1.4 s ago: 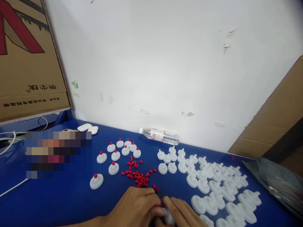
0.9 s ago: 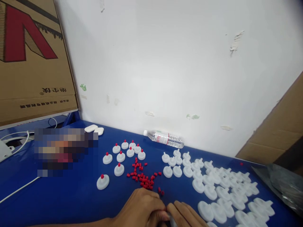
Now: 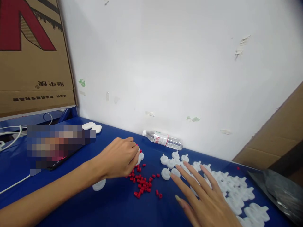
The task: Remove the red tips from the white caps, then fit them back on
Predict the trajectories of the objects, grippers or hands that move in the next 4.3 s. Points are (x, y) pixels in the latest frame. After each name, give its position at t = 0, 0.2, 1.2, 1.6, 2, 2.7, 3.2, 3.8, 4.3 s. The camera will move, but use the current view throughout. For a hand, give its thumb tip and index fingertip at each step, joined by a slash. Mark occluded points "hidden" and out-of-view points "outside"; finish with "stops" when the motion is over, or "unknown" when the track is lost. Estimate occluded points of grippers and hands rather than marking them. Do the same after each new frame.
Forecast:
white plastic spout cap: (166, 173) (166, 173) (167, 176) (166, 188) (168, 183) (167, 189) (165, 195) (166, 195) (130, 158)
left hand: (137, 153)/(131, 162) (131, 155)/(126, 161) (153, 194)/(159, 190) (156, 196)/(161, 199) (152, 185)/(162, 188) (154, 189)/(162, 191) (153, 188)/(161, 194) (155, 190)/(164, 193) (137, 151)/(133, 160)
right hand: (181, 194)/(170, 176) (176, 189)/(169, 173) (168, 188)/(162, 177) (171, 191)/(166, 190) (178, 190)/(163, 176) (168, 197)/(163, 178) (167, 204)/(160, 194) (168, 206)/(161, 202) (172, 201)/(161, 190)

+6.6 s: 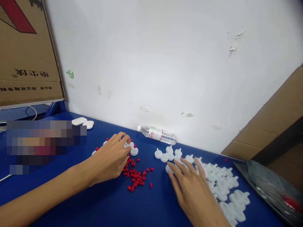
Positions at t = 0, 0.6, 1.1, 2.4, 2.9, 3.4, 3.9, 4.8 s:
white plastic spout cap: (169, 168) (167, 175) (162, 176) (158, 183) (159, 184) (159, 191) (164, 190) (158, 198)
left hand: (127, 154)/(129, 156) (127, 156)/(128, 153) (140, 165)/(142, 168) (146, 180)/(153, 184) (143, 178)/(150, 183) (143, 185)/(147, 197) (147, 187)/(151, 202) (134, 193)/(144, 203)
right hand: (174, 173)/(167, 165) (171, 176)/(163, 171) (174, 181)/(156, 177) (165, 186)/(150, 183) (168, 195)/(155, 192) unknown

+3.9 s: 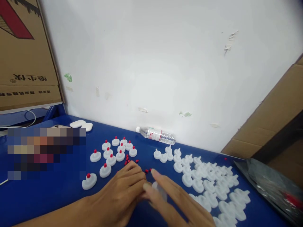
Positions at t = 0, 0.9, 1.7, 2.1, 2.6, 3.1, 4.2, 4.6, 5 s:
white plastic spout cap: (160, 190) (154, 199) hidden hidden hidden hidden hidden hidden hidden
white plastic spout cap: (163, 158) (163, 158) (163, 158) (163, 158) (163, 158) (163, 158) (164, 161) (164, 163) (165, 166)
left hand: (143, 188)/(147, 202) (131, 194)/(142, 203) (122, 138)/(123, 140) (103, 147)/(110, 149) (103, 148)/(109, 153) (129, 150)/(130, 154) (118, 158)/(125, 158) (119, 156)/(124, 158) (128, 154)/(127, 158)
right hand: (165, 196)/(149, 183) (155, 202)/(154, 186) (158, 179)/(159, 155) (156, 182)/(156, 159) (157, 184)/(155, 164) (157, 184)/(156, 166) (160, 183)/(159, 163) (161, 183)/(161, 162) (159, 186)/(161, 168)

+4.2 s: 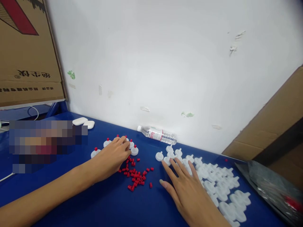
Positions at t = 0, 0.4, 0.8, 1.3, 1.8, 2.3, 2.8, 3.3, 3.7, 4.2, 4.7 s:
white plastic spout cap: (166, 161) (166, 162) (166, 166) (164, 174) (165, 171) (156, 184) (158, 180) (156, 174) (154, 187) hidden hidden
left hand: (120, 156)/(126, 156) (121, 154)/(126, 156) (130, 153)/(129, 156) (134, 158)/(142, 163) (144, 167)/(145, 169) (147, 186)/(151, 185) (145, 183)/(154, 186) (145, 182)/(153, 186) (149, 195)/(157, 182) (152, 204)/(164, 184) (150, 200)/(164, 185)
right hand: (162, 182)/(161, 162) (163, 182)/(163, 162) (161, 184)/(162, 167) (163, 180)/(159, 171) (179, 180)/(159, 171) (162, 185)/(148, 188) (168, 183)/(153, 185) (166, 199)/(153, 193) (149, 205)/(142, 192) (153, 204)/(143, 199) (155, 203)/(146, 198)

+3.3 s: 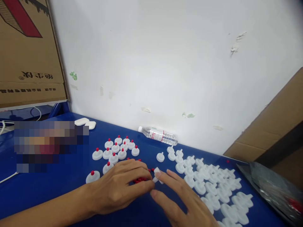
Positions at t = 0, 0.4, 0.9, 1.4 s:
white plastic spout cap: (157, 175) (155, 189) hidden hidden
left hand: (146, 183)/(154, 187) (151, 197)/(159, 183) (154, 206)/(166, 186) (151, 202)/(166, 187)
right hand: (167, 201)/(154, 195) (150, 207)/(144, 194) (155, 206)/(144, 200) (157, 204)/(148, 199)

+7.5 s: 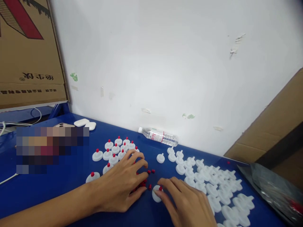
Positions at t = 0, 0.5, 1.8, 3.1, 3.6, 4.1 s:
white plastic spout cap: (180, 169) hidden (164, 177) (160, 198) (161, 203) (159, 199)
left hand: (147, 186)/(149, 182) (147, 193)/(152, 187) (146, 178)/(158, 176) (147, 191)/(149, 202) (151, 203)/(159, 206) (151, 195)/(154, 208)
right hand: (162, 189)/(160, 184) (175, 176)/(173, 167) (169, 186)/(160, 181) (163, 205)/(155, 201) unknown

